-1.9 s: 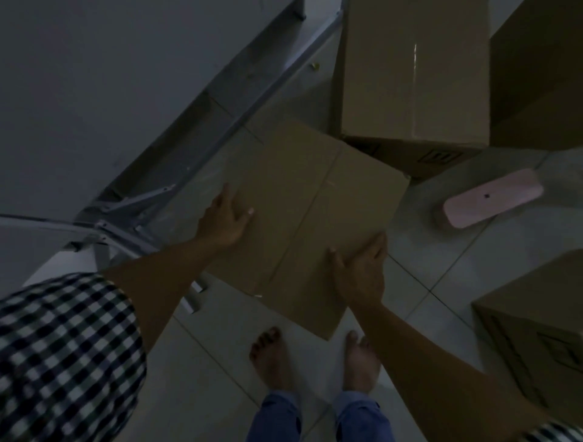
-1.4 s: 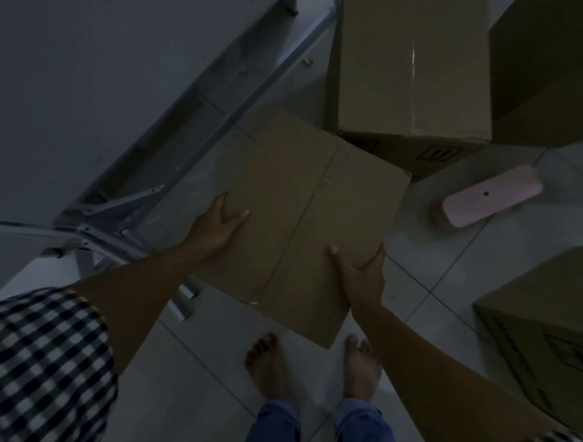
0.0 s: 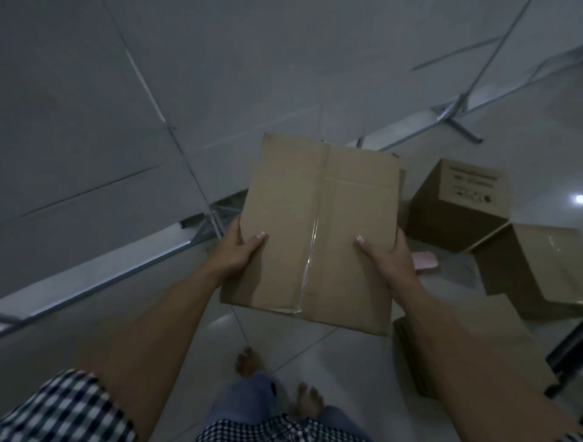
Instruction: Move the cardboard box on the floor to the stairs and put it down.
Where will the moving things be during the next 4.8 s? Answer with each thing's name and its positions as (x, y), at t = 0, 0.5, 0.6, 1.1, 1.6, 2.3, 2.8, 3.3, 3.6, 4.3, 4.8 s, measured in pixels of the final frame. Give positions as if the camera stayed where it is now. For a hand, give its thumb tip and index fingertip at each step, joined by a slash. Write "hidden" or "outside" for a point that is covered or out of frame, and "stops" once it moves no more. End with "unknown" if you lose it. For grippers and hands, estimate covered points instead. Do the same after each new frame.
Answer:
taped plain cardboard box: (315, 232) (175, 307) (123, 340) outside outside outside outside outside outside outside outside
left hand: (263, 233)/(255, 215) (99, 338)/(84, 311) (35, 388)/(19, 359) outside outside unknown
right hand: (359, 236)/(386, 223) (228, 295)/(267, 249) (183, 322)/(222, 271) outside outside outside unknown

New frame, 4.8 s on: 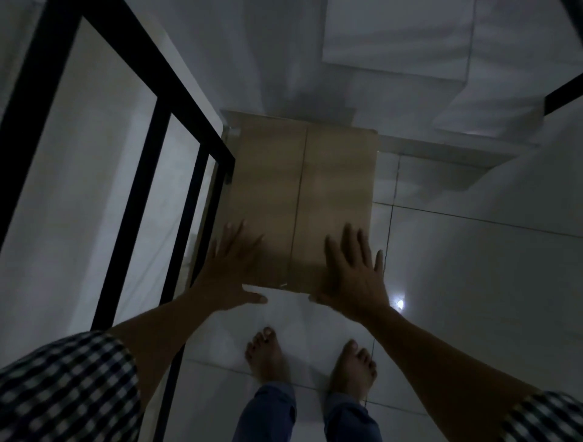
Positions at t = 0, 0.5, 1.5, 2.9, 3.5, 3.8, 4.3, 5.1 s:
taped plain cardboard box: (299, 208) (300, 175) (310, 163) hidden hidden hidden hidden hidden
left hand: (268, 301)/(262, 236) (247, 271)/(262, 211) (310, 228)/(295, 168) unknown
right hand: (306, 300)/(330, 234) (316, 267)/(325, 208) (357, 244)/(403, 171) unknown

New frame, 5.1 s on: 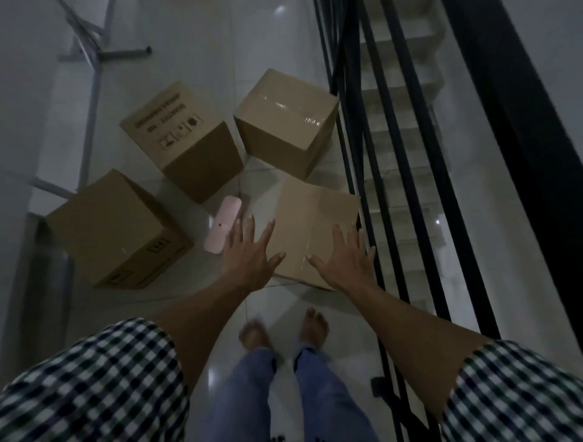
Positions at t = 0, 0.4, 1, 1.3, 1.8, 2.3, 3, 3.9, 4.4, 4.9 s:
taped light brown cardboard box: (314, 232) (314, 232) (314, 232) (312, 234) (311, 236) (296, 220) (238, 160) (62, 291) outside hidden
left hand: (286, 248)/(272, 214) (287, 233)/(277, 209) (292, 231)/(283, 211) (291, 236)/(270, 215) (289, 234)/(272, 225) (267, 222)/(250, 209) (181, 173)/(154, 144) outside outside unknown
right hand: (307, 253)/(338, 221) (316, 241)/(338, 217) (322, 242)/(343, 226) (323, 247)/(349, 229) (323, 246)/(352, 238) (316, 225)/(346, 215) (273, 173)/(330, 123) (110, 263)/(133, 153) outside unknown

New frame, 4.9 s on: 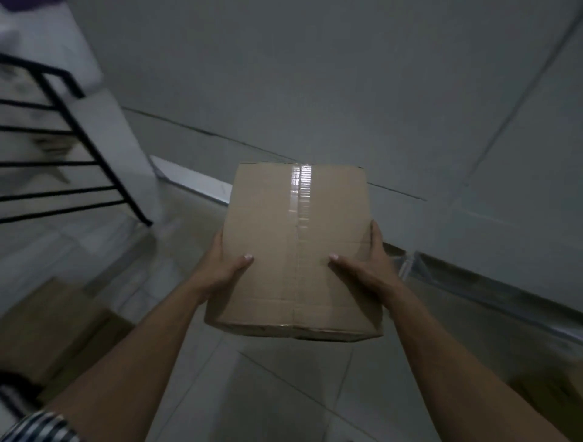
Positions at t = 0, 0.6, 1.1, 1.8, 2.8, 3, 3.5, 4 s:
taped light brown cardboard box: (298, 251) (173, 233) (104, 231) (102, 232) (128, 274) (125, 273) (116, 273) (97, 272)
left hand: (254, 255)/(233, 229) (134, 262)/(99, 252) (74, 264)/(34, 269) (92, 258)/(66, 266) (126, 297)/(102, 304) (152, 295)/(133, 294) (143, 307)/(122, 292) (118, 304)/(99, 289)
right hand: (331, 256)/(374, 220) (204, 221)/(221, 179) (135, 218)/(148, 186) (126, 225)/(133, 207) (148, 270)/(153, 250) (157, 279)/(150, 264) (160, 284)/(139, 272) (140, 283)/(118, 270)

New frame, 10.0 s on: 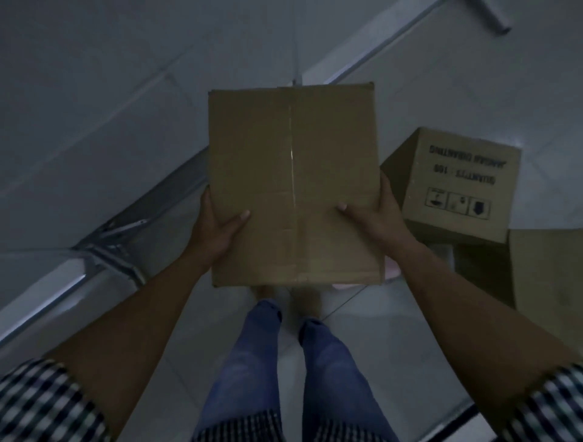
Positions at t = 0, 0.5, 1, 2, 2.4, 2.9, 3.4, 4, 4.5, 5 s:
taped brown cardboard box: (294, 186) (195, 238) outside outside outside outside outside outside outside outside
left hand: (251, 207)/(220, 182) (120, 320)/(62, 287) outside unknown
right hand: (339, 203)/(371, 169) (250, 253)/(279, 168) outside outside outside outside outside outside outside outside

